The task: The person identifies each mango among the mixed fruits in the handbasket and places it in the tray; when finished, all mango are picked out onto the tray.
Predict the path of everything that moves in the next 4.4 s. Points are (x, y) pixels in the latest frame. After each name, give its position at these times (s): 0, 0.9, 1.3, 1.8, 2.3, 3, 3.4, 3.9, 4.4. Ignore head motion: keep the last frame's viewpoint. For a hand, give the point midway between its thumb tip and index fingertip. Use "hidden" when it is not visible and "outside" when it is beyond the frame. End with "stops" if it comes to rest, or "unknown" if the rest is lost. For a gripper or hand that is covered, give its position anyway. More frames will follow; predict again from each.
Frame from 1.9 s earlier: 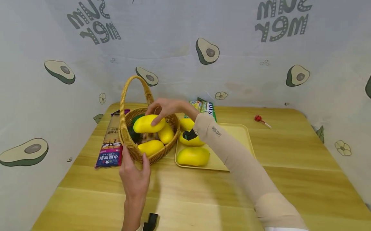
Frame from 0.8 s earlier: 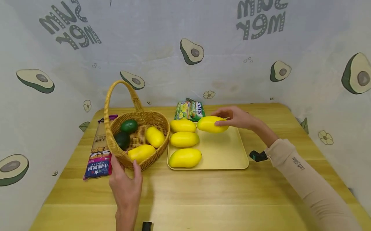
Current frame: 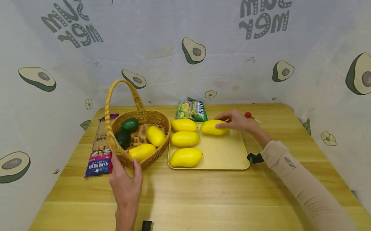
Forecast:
right hand: (223, 123) (222, 121) (222, 121) (219, 109) (178, 110) (143, 131) (136, 141) (135, 149) (138, 151)

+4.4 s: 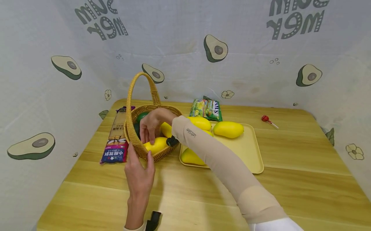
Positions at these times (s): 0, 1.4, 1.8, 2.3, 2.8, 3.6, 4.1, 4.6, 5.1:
yellow mango: (156, 145) (166, 127) (182, 125) (210, 137) (228, 147) (234, 150) (233, 148) (234, 144) (235, 142)
right hand: (153, 145) (166, 119) (183, 118) (212, 130) (230, 140) (236, 143) (241, 147) (243, 144) (244, 142)

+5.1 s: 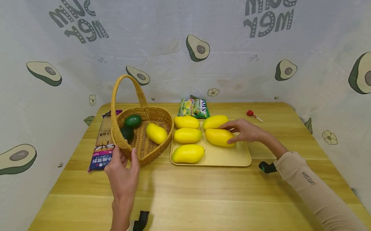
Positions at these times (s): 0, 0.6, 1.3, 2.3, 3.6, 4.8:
yellow mango: (157, 133) (157, 133) (157, 133) (157, 133) (151, 133) (168, 118)
right hand: (231, 137) (231, 129) (179, 116) (149, 121) (154, 121) (181, 110)

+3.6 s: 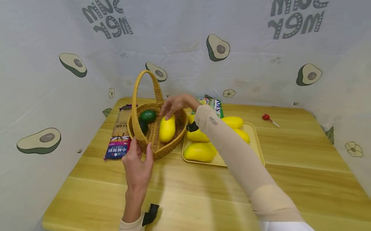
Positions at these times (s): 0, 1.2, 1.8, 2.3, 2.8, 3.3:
yellow mango: (168, 128) (184, 114) (212, 120) (231, 139) (240, 152) (239, 155)
right hand: (169, 117) (196, 108) (228, 117) (247, 136) (256, 148) (254, 152)

